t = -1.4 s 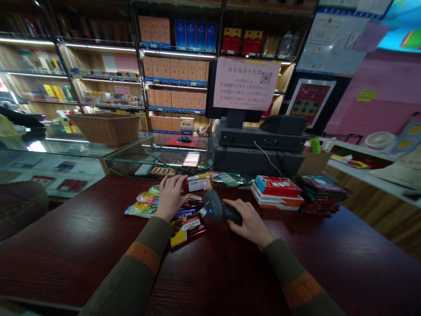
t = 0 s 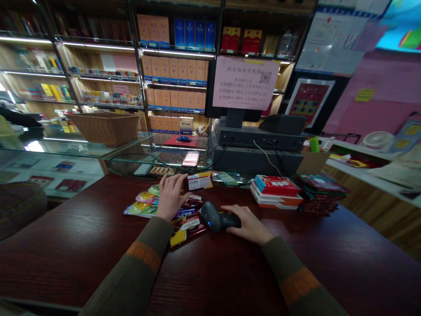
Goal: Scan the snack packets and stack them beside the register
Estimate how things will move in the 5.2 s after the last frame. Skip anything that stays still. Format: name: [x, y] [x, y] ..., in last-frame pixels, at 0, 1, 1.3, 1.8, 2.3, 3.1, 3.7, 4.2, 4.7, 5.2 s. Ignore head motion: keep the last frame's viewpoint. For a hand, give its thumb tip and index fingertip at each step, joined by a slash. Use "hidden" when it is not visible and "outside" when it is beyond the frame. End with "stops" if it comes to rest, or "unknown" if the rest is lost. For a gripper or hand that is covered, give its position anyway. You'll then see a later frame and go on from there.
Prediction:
maroon and yellow snack packet: [199, 182] [209, 187] [211, 188] [211, 188] [216, 187] [247, 179] [277, 181] [278, 181] stops
left hand: [188, 191]/[187, 175] [195, 195]/[198, 179] [195, 196]/[200, 179] [197, 195]/[199, 174] [201, 194]/[202, 177] [232, 194]/[231, 175] [259, 198]/[260, 180] [259, 195]/[263, 180] [265, 200]/[265, 181] [265, 201]/[263, 179]
right hand: [228, 229]/[220, 209] [223, 192]/[223, 181] [223, 194]/[221, 183] [222, 195]/[220, 186] [227, 193]/[226, 182] [259, 191]/[260, 179] [288, 193]/[289, 181] [287, 195]/[291, 183] [285, 196]/[293, 182] [286, 197]/[296, 182]

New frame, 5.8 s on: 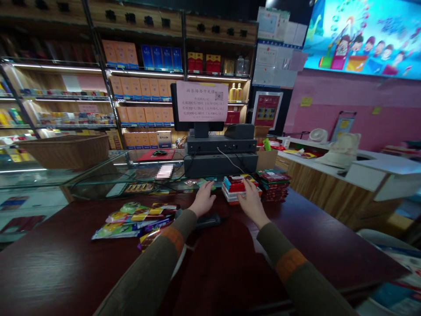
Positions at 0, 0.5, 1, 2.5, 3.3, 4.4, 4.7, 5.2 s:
maroon and yellow snack packet: [164, 207] [164, 207] [164, 207] [169, 201] [184, 190] [183, 196] stops
left hand: [213, 196]/[215, 182] [187, 198]/[190, 186] [165, 203]/[169, 193] [160, 203]/[162, 193] [173, 201]/[176, 192] [174, 205]/[175, 186] [173, 206]/[175, 186] [170, 206]/[173, 189]
right hand: [239, 193]/[242, 178] [215, 194]/[214, 182] [190, 195]/[189, 193] [186, 192]/[182, 195] [198, 194]/[198, 187] [196, 190]/[196, 188] [197, 191]/[197, 189] [197, 193]/[198, 185]

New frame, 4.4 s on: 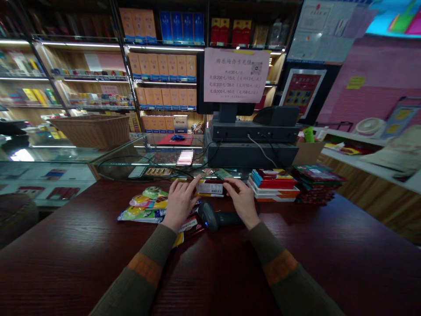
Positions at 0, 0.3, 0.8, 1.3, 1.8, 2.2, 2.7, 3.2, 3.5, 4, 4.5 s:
black handheld barcode scanner: [214, 217] [214, 217] [214, 217] [214, 216] [215, 206] [215, 206] [214, 210] [214, 214] stops
maroon and yellow snack packet: [210, 188] [210, 189] [206, 188] [190, 183] [187, 184] [186, 184] [186, 184] [187, 184] [193, 186] [199, 188] [202, 187]
left hand: [198, 196]/[200, 175] [197, 197]/[201, 176] [194, 196]/[198, 178] [182, 192]/[183, 174] [180, 192]/[182, 175] [180, 192]/[181, 175] [179, 192]/[181, 174] [180, 192]/[181, 174] [183, 192]/[187, 175] [185, 194]/[192, 177] [187, 194]/[191, 174]
right hand: [225, 183]/[224, 180] [225, 184]/[224, 181] [225, 186]/[224, 176] [226, 235]/[217, 201] [223, 218]/[217, 202] [223, 218]/[217, 203] [222, 223]/[215, 200] [218, 225]/[214, 200] [220, 191]/[218, 182] [214, 192]/[214, 180] [214, 191]/[215, 180]

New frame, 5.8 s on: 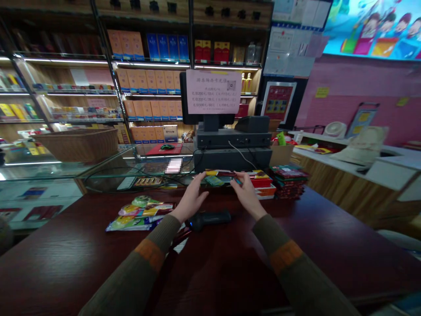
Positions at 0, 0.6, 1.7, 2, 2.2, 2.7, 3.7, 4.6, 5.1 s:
maroon and yellow snack packet: [219, 174] [252, 175] stops
left hand: [206, 193]/[207, 173] [240, 192]/[239, 171] [245, 196]/[244, 176] [245, 197]/[244, 176] [244, 196]/[243, 175] [235, 196]/[234, 176] [179, 199]/[184, 189] [167, 212]/[167, 198] [165, 213]/[165, 197]
right hand: [231, 180]/[234, 173] [262, 180]/[264, 175] [262, 185]/[267, 172] [262, 185]/[268, 172] [263, 185]/[268, 171] [259, 188]/[262, 171] [211, 196]/[207, 188] [197, 200]/[194, 198] [197, 200]/[194, 198]

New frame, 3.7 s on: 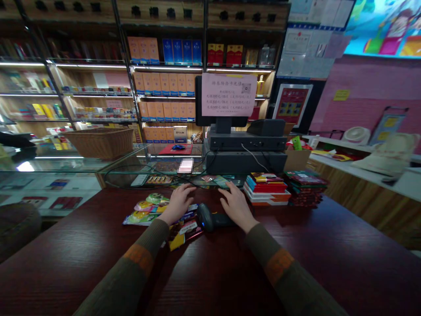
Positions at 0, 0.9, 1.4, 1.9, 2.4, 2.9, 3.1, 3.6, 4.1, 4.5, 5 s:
maroon and yellow snack packet: [176, 206] [176, 206] [176, 206] [189, 194] [194, 195] [193, 192] [195, 191] [201, 188] stops
left hand: [190, 198]/[196, 189] [179, 210]/[179, 197] [177, 211]/[177, 196] [191, 202]/[188, 182] [197, 206]/[194, 184] [195, 202]/[184, 178] [196, 201]/[183, 179] [194, 197]/[184, 179] [187, 193]/[187, 186] [188, 195]/[189, 183] [190, 199]/[190, 179]
right hand: [223, 198]/[219, 190] [209, 201]/[206, 199] [209, 200]/[205, 199] [205, 202]/[204, 182] [206, 204]/[203, 186] [205, 201]/[205, 184] [206, 199]/[208, 182] [211, 193]/[216, 181] [216, 187]/[217, 192] [214, 193]/[216, 193] [216, 192]/[215, 193]

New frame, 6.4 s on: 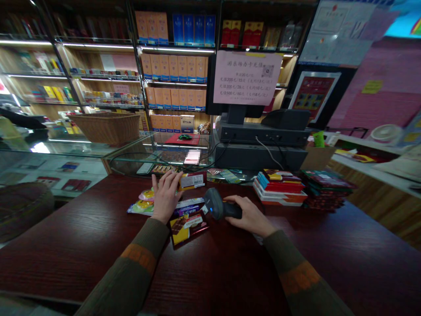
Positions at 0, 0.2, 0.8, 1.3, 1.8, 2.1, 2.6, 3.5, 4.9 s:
black handheld barcode scanner: [219, 206] [218, 207] [217, 208] [217, 214] stops
maroon and yellow snack packet: [191, 181] [191, 181] [192, 181] [191, 180] [198, 181] [202, 184] [204, 186] [204, 185] [283, 172]
left hand: [180, 189]/[183, 172] [180, 189]/[183, 172] [181, 189]/[183, 172] [180, 189]/[182, 171] [185, 189]/[187, 172] [190, 190]/[192, 174] [188, 193]/[194, 173] [189, 186]/[189, 181] [263, 183]/[264, 167]
right hand: [229, 218]/[223, 202] [228, 219]/[223, 204] [226, 221]/[221, 205] [226, 227]/[219, 202] [224, 196]/[220, 187] [219, 191]/[218, 179] [216, 194]/[214, 182] [216, 192]/[218, 177] [296, 181]/[298, 168]

